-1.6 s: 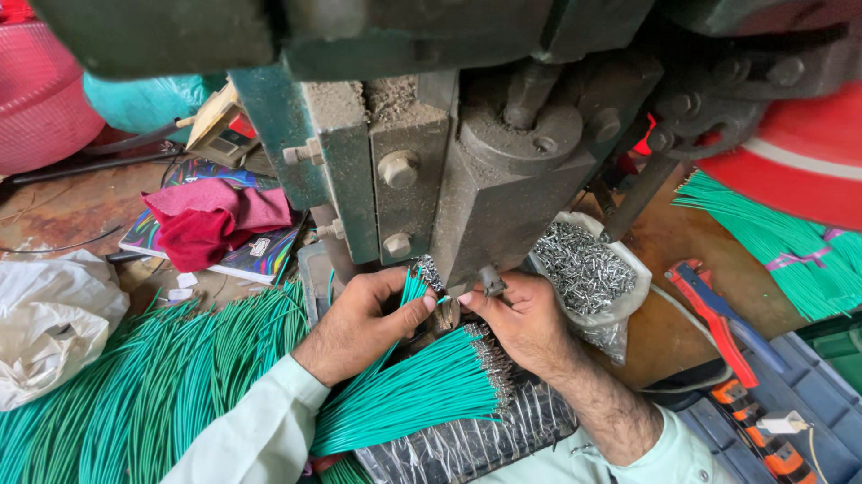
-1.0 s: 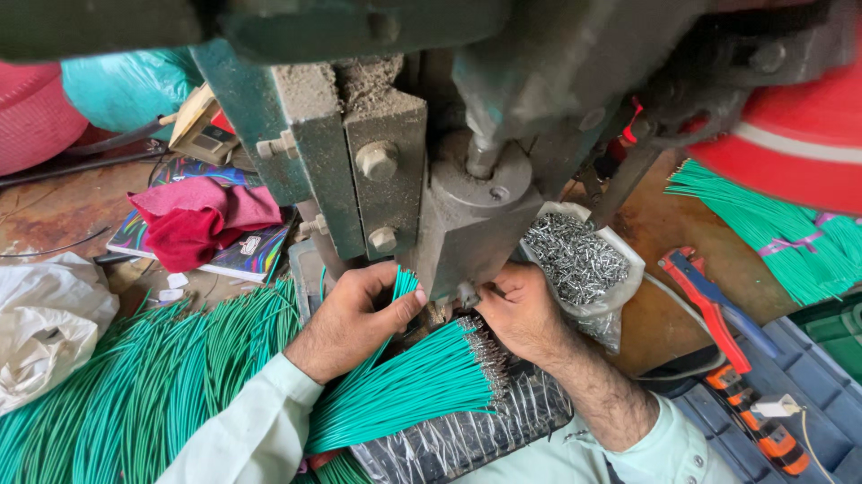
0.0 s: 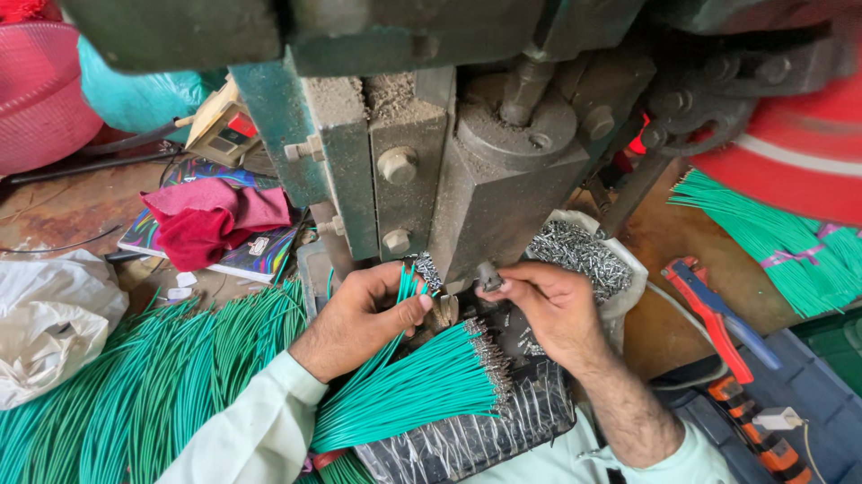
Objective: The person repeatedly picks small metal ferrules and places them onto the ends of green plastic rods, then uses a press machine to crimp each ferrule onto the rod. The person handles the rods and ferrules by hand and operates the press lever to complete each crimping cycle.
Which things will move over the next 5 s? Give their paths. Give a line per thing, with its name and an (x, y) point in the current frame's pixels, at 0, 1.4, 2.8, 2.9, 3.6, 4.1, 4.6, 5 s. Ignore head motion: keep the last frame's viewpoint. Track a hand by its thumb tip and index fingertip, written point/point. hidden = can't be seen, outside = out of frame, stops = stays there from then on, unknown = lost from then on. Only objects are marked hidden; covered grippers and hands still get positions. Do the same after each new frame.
small metal ferrule: hidden hidden (522, 333) (515, 328) (458, 297) (455, 295) hidden hidden
small metal ferrule: hidden hidden hidden hidden hidden hidden (516, 342) (463, 294)
right hand: (504, 288)/(493, 282) (515, 314)/(512, 306) (533, 335)/(529, 324) (524, 336)/(528, 327) (471, 297)/(470, 297) (467, 303)/(463, 298) (519, 345)/(518, 334) (484, 297)/(475, 292)

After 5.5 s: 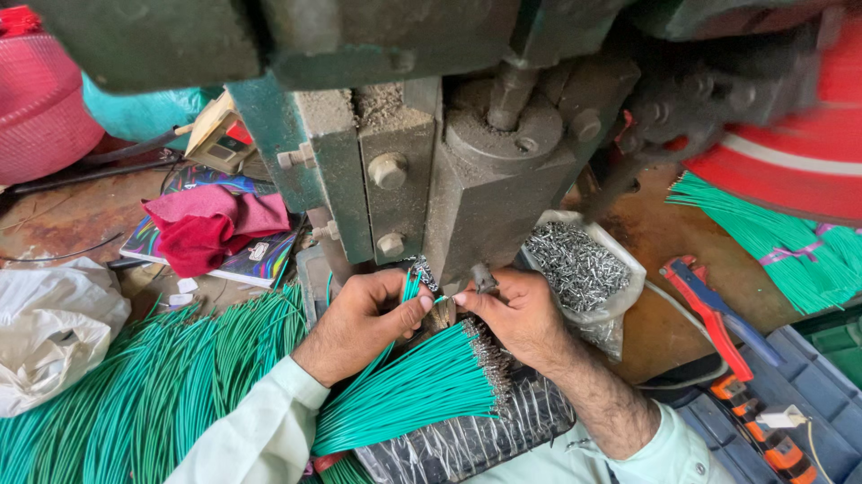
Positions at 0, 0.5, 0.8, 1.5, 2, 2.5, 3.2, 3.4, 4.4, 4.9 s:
bunch of green rods: (411, 288) (413, 291) (407, 294) (413, 291) (404, 288) (424, 300) (414, 289) stops
small metal ferrule: hidden hidden hidden hidden hidden (515, 313) (453, 298) (453, 299) hidden hidden
left hand: (428, 303)/(423, 314) (422, 313)/(431, 311) (428, 317)/(425, 314) (432, 304)/(424, 318) (426, 306)/(420, 304) (425, 321)/(428, 308) (429, 304)/(427, 312) stops
right hand: (461, 299)/(466, 298) (506, 330)/(496, 320) (511, 315)/(504, 311) (464, 301)/(464, 297) (521, 330)/(514, 323) (527, 315)/(515, 308) (464, 300)/(466, 301) (463, 299)/(469, 300) (496, 301)/(489, 298) (463, 299)/(468, 300)

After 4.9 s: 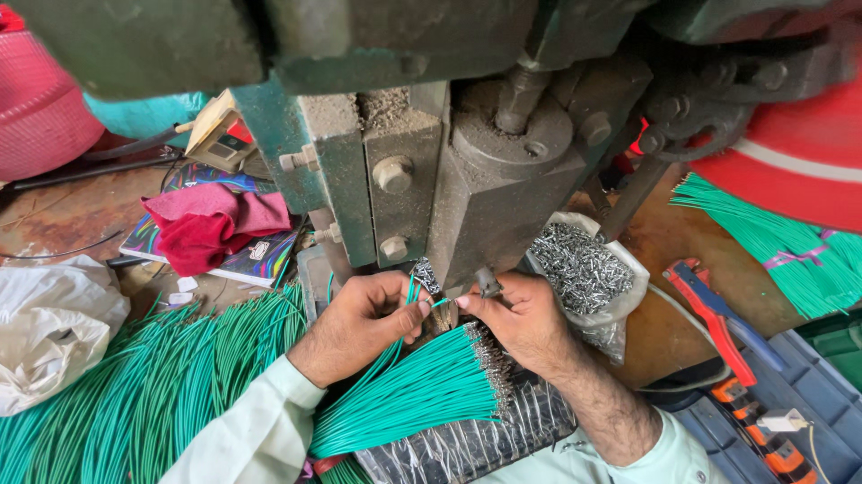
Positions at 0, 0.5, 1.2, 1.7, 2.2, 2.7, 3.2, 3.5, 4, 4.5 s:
small metal ferrule: hidden hidden hidden hidden hidden hidden (524, 328) (512, 307) (453, 301) (453, 301)
right hand: (464, 301)/(468, 302) (508, 335)/(503, 324) (470, 298)/(469, 298) (464, 303)/(465, 304) (583, 285)/(574, 275) (548, 349)/(536, 340) (532, 331)/(536, 322) (521, 303)/(512, 298) (468, 297)/(461, 292) (464, 300)/(464, 303)

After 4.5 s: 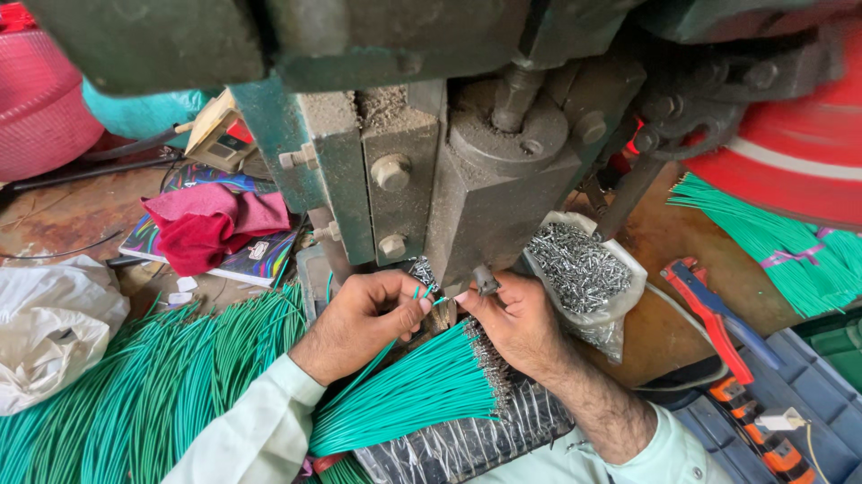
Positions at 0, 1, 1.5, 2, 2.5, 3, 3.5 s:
bunch of green rods: (422, 293) (413, 292) (415, 293) (410, 290) (429, 301) (435, 301) (438, 301)
small metal ferrule: hidden hidden hidden hidden (498, 301) (451, 299) (451, 297)
right hand: (463, 297)/(463, 300) (508, 295)/(498, 293) (465, 298)/(467, 300) (502, 323)/(494, 311) (512, 297)/(500, 295) (464, 299)/(470, 302) (465, 303)/(460, 297)

